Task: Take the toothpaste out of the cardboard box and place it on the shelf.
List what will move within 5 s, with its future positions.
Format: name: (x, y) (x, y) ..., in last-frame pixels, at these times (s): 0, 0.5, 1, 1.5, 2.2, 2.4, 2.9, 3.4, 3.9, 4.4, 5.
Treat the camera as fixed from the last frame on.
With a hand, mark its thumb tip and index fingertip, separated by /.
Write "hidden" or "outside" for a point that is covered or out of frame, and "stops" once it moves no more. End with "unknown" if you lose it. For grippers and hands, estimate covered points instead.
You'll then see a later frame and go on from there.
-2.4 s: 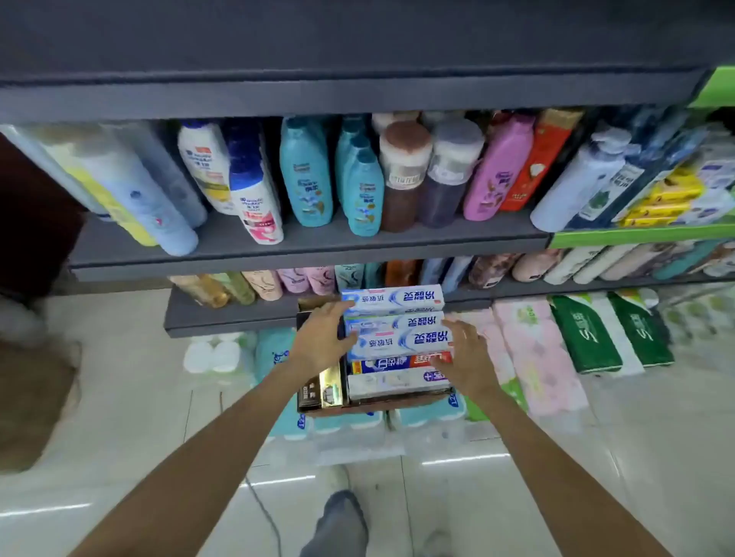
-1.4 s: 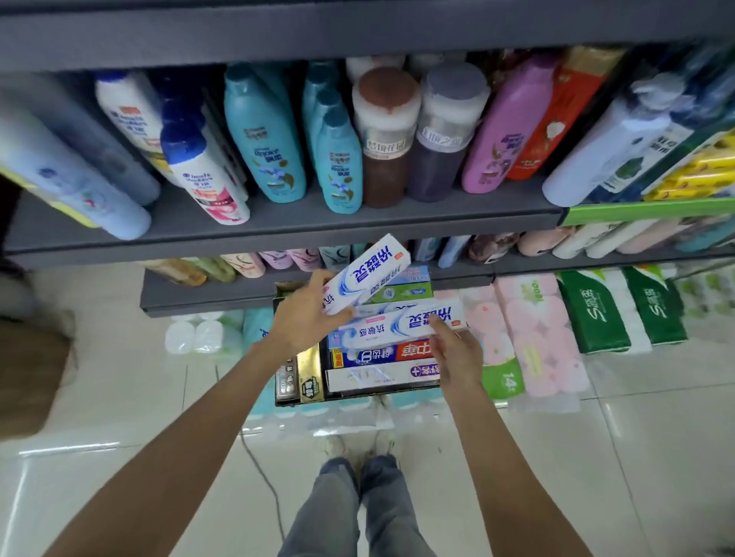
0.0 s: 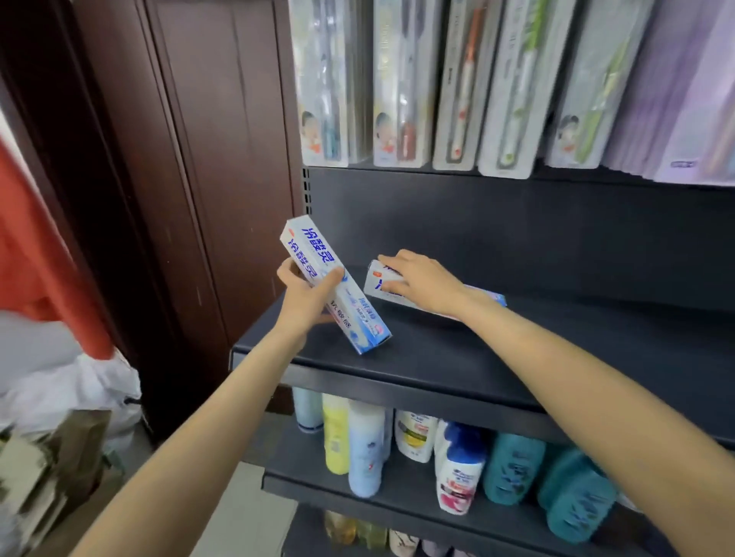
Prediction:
white and blue Lengsuanling toothpaste box: (336, 284) (323, 299) (334, 306) (357, 273) (357, 265) stops
white and blue Lengsuanling toothpaste box: (434, 293) (408, 286) (345, 261) (342, 257) (338, 251) stops
white and blue Lengsuanling toothpaste box: hidden hidden hidden hidden outside outside outside outside outside outside (629, 526)
left hand: (343, 271)/(306, 259) (313, 271)/(309, 255) (317, 272)/(317, 265) (336, 255)/(334, 240) (431, 338)/(434, 341) (511, 472)/(511, 475) outside outside outside outside outside/(611, 496)
right hand: (383, 282)/(381, 251) (406, 293)/(394, 268) (353, 263)/(343, 246) (377, 278)/(361, 249) (456, 343)/(448, 339) (549, 492)/(538, 485) outside outside outside outside outside

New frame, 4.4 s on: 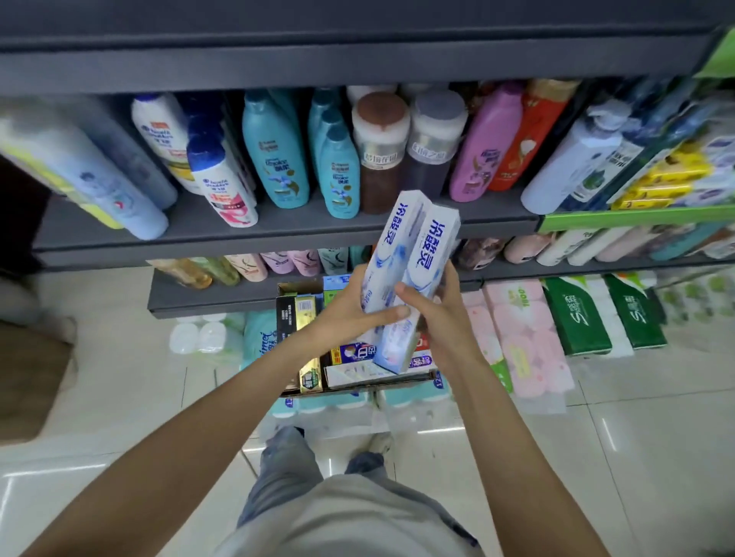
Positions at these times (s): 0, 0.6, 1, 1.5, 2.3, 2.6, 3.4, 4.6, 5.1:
white and blue Lengsuanling toothpaste box: (394, 253) (188, 123) outside outside outside outside outside stops
white and blue Lengsuanling toothpaste box: (418, 287) (441, 110) outside outside hidden hidden outside stops
red and blue Zhonghua toothpaste box: (362, 353) (362, 353) (362, 353) (362, 353) (362, 353) (362, 353) (362, 353) (389, 324) (339, 257)
white Saky toothpaste box with purple logo: (373, 372) (373, 372) (373, 372) (373, 372) (373, 372) (373, 372) (373, 372) (401, 346) (420, 289)
left hand: (409, 312)/(393, 270) (113, 111)/(167, 93) outside outside outside outside (242, 212)/(258, 215) (391, 371)/(378, 330) (341, 284)/(320, 255)
right hand: (394, 289)/(420, 256) (417, 103)/(434, 53) outside outside outside outside (288, 234)/(286, 227) (383, 345)/(431, 337) (417, 293)/(412, 265)

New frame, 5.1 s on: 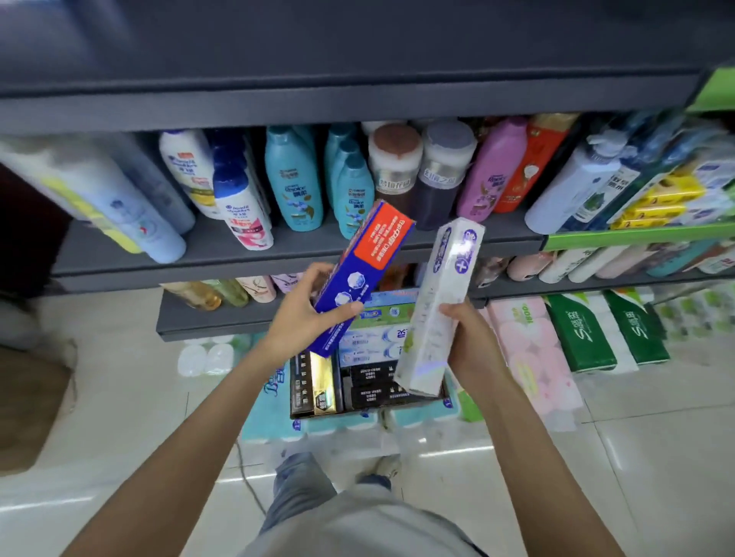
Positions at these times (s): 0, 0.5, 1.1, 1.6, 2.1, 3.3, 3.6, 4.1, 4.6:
red and blue Zhonghua toothpaste box: (359, 277) outside outside outside outside outside stops
white Saky toothpaste box with purple logo: (440, 307) (365, 21) outside outside outside outside stops
green Crest toothpaste box: (385, 315) (385, 315) (385, 315) (385, 315) (385, 315) (385, 315) (385, 315) (385, 315) (401, 301)
left hand: (366, 303)/(343, 276) (164, 77)/outside outside outside outside outside (364, 281)/(371, 265) (360, 324)/(353, 281) (389, 323)/(370, 298)
right hand: (438, 311)/(430, 284) (348, 24)/(356, 8) outside outside outside (366, 57)/(357, 44) (407, 297)/(399, 287) (401, 317)/(389, 276) (416, 306)/(427, 283)

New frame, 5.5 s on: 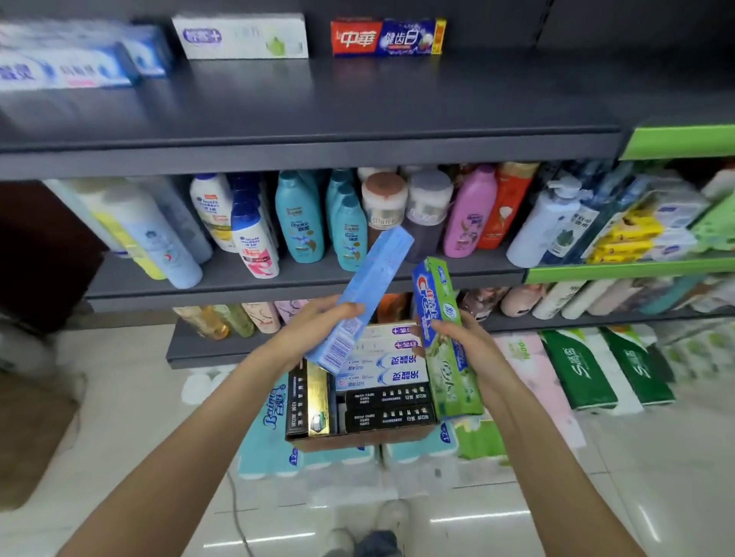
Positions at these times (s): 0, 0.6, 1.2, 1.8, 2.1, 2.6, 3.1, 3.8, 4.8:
blue Crest toothpaste box: (361, 300) (381, 259) (435, 56) (445, 48) (470, 7) outside (491, 40) (499, 37) (499, 37)
green Crest toothpaste box: (446, 336) (540, 308) (553, 43) (480, 38) (490, 21) stops
left hand: (364, 306)/(369, 305) (394, 271)/(399, 254) (433, 68)/(424, 39) (440, 35)/(439, 31) (466, 5)/outside outside (456, 44)/(439, 41) (413, 117)/(419, 116) (335, 392)/(287, 363)
right hand: (427, 324)/(431, 312) (525, 268)/(524, 236) (544, 49)/(523, 19) (497, 25)/(479, 3) (511, 12)/outside (524, 24)/outside (510, 61)/(488, 16) (459, 121)/(443, 118) (383, 395)/(376, 356)

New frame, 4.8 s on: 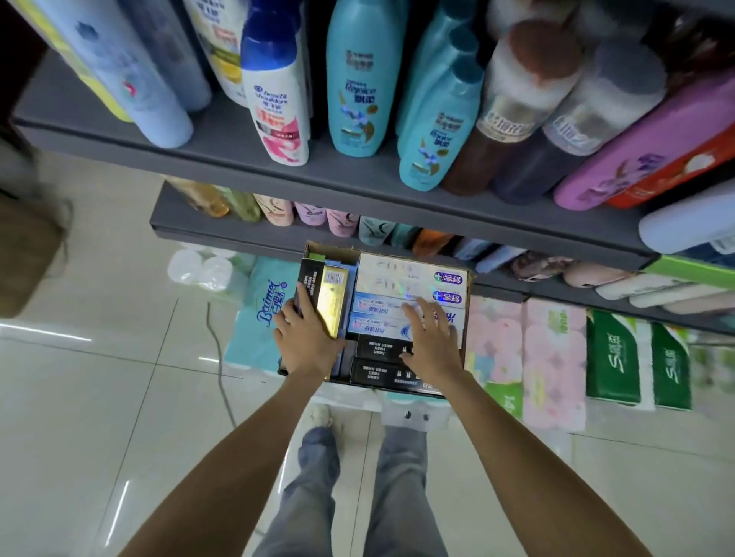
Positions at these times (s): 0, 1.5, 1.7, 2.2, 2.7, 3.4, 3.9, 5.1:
black toothpaste box with gold emblem: (304, 310) outside hidden outside outside outside outside outside
gold toothpaste box: (331, 304) outside hidden outside outside outside outside outside
left hand: (347, 335)/(295, 285) outside unknown

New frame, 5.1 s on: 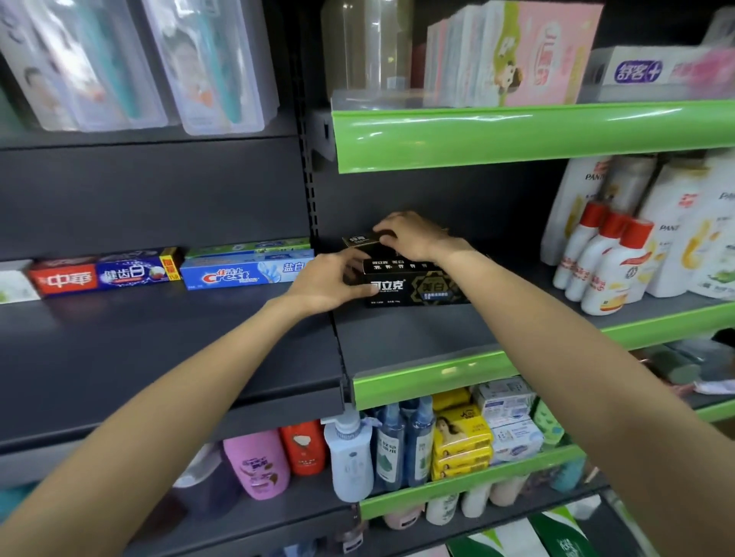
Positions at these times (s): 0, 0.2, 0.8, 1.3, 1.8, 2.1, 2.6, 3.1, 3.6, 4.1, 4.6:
black toothpaste box with gold emblem: (413, 285) (384, 266) (384, 247) stops
left hand: (376, 288)/(368, 260) (351, 269)/(337, 244) (313, 290)/(319, 278) outside outside outside outside outside outside outside outside
right hand: (381, 235)/(372, 226) (391, 236)/(389, 234) (357, 305)/(348, 288) outside outside outside outside outside outside outside outside

